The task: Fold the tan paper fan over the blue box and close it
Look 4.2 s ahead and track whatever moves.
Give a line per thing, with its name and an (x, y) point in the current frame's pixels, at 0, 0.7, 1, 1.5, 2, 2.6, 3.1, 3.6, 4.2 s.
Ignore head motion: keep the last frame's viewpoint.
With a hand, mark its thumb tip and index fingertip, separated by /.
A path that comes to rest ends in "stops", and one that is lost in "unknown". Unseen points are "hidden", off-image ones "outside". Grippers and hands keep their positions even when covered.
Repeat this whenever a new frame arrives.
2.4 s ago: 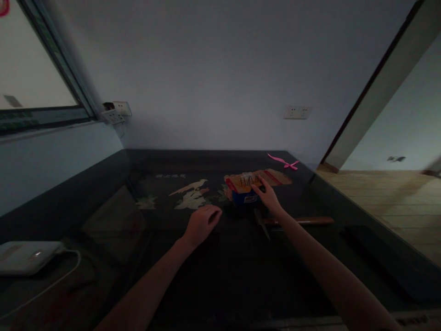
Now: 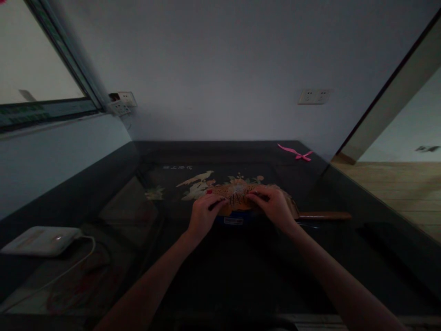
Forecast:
bunch of dark metal nails: (237, 199) hidden hidden hidden hidden hidden hidden (176, 208) (176, 208)
left hand: (225, 200)/(227, 203) (197, 184)/(198, 191) (178, 208)/(180, 210) (176, 206)/(178, 207) (174, 207)/(177, 203) (172, 206)/(178, 201) (176, 196)/(180, 193) (234, 201)/(232, 203) (232, 199)/(232, 203)
right hand: (246, 194)/(248, 198) (245, 212)/(245, 216) (205, 268)/(205, 267) (183, 214)/(184, 208) (180, 207)/(182, 201) (179, 208)/(181, 202) (187, 256)/(174, 249) (237, 198)/(236, 192) (236, 195)/(237, 190)

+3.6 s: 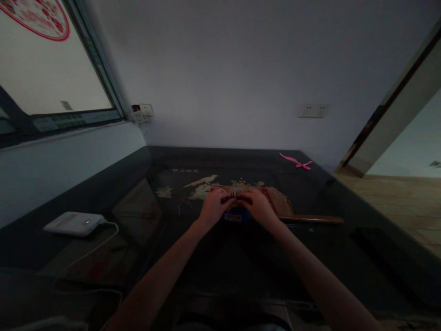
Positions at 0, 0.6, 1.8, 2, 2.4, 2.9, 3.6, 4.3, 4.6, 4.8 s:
left hand: (235, 199)/(233, 201) (233, 198)/(233, 201) (177, 204)/(178, 201) (176, 204)/(178, 199) (174, 204)/(177, 202) (174, 203)/(178, 200) (202, 204)/(203, 206) (249, 252)/(238, 256) stops
right hand: (237, 197)/(237, 192) (237, 195)/(238, 190) (185, 213)/(185, 206) unknown

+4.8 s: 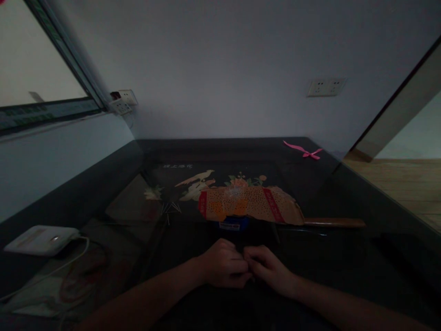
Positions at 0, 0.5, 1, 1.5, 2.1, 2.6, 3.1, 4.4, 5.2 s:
left hand: (249, 274)/(238, 276) (250, 271)/(238, 273) (247, 274)/(233, 273) (207, 218)/(206, 193) (208, 217)/(215, 201) (202, 202)/(201, 187) (208, 214)/(208, 219) (217, 218)/(225, 203) (216, 218)/(221, 204)
right hand: (242, 261)/(254, 273) (242, 260)/(253, 271) (246, 267)/(253, 281) (304, 196)/(300, 191) (288, 222)/(280, 199) (295, 203)/(283, 198) (294, 204)/(283, 199) (293, 206)/(281, 201) (293, 206)/(280, 201)

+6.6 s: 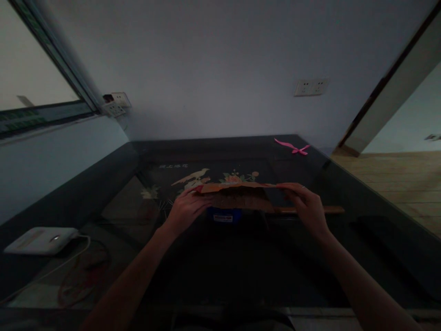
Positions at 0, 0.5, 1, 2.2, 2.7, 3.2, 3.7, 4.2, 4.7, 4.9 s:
tan folded cardboard with red stripes: (241, 188) (240, 177) (236, 179) (235, 187) (235, 188) (233, 192) stops
left hand: (208, 205)/(213, 203) (204, 173)/(206, 173) (204, 177)/(205, 175) unknown
right hand: (287, 191)/(277, 189) (290, 179)/(280, 177) (285, 177)/(276, 176) (273, 192)/(264, 187) (275, 191)/(267, 188) (273, 196)/(262, 190) (267, 203)/(254, 193) (263, 204)/(254, 192) (250, 198)/(241, 189) (244, 201)/(234, 193)

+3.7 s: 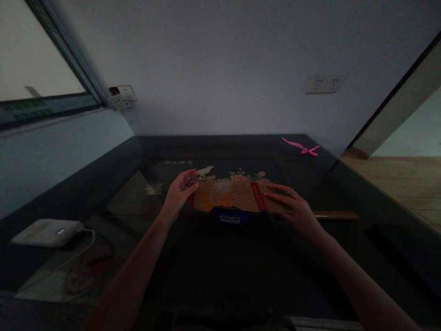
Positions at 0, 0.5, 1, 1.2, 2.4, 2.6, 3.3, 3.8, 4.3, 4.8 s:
left hand: (199, 184)/(196, 172) (202, 187)/(205, 181) (228, 201)/(232, 187) (233, 207)/(235, 190) (207, 187)/(209, 178) (196, 180)/(199, 172) (201, 185)/(201, 173) (203, 186)/(202, 174) (203, 187)/(203, 176) (205, 188)/(206, 177)
right hand: (276, 206)/(263, 195) (273, 207)/(263, 193) (259, 200)/(249, 190) (252, 203)/(242, 194) (259, 204)/(249, 195) (268, 195)/(261, 184) (271, 194)/(264, 185) (275, 192)/(271, 184) stops

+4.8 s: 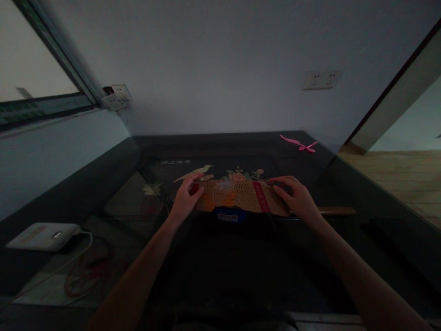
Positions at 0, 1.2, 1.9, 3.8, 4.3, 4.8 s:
tan folded cardboard with red stripes: (240, 196) (243, 197) (244, 197) (250, 194) (214, 159) (166, 163)
blue box: (229, 215) (229, 215) (229, 215) (231, 213) (202, 183) (162, 184)
hammer with wooden handle: (306, 212) (306, 212) (306, 212) (303, 210) (293, 219) (236, 215)
left hand: (202, 188)/(204, 176) (205, 189)/(209, 178) (207, 189)/(215, 187) (237, 221)/(248, 183) (208, 186)/(211, 153) (169, 181)/(162, 159)
right hand: (275, 187)/(269, 183) (272, 190)/(271, 181) (275, 189)/(269, 185) (331, 211)/(325, 206) (339, 229)/(323, 226) (256, 243)/(243, 224)

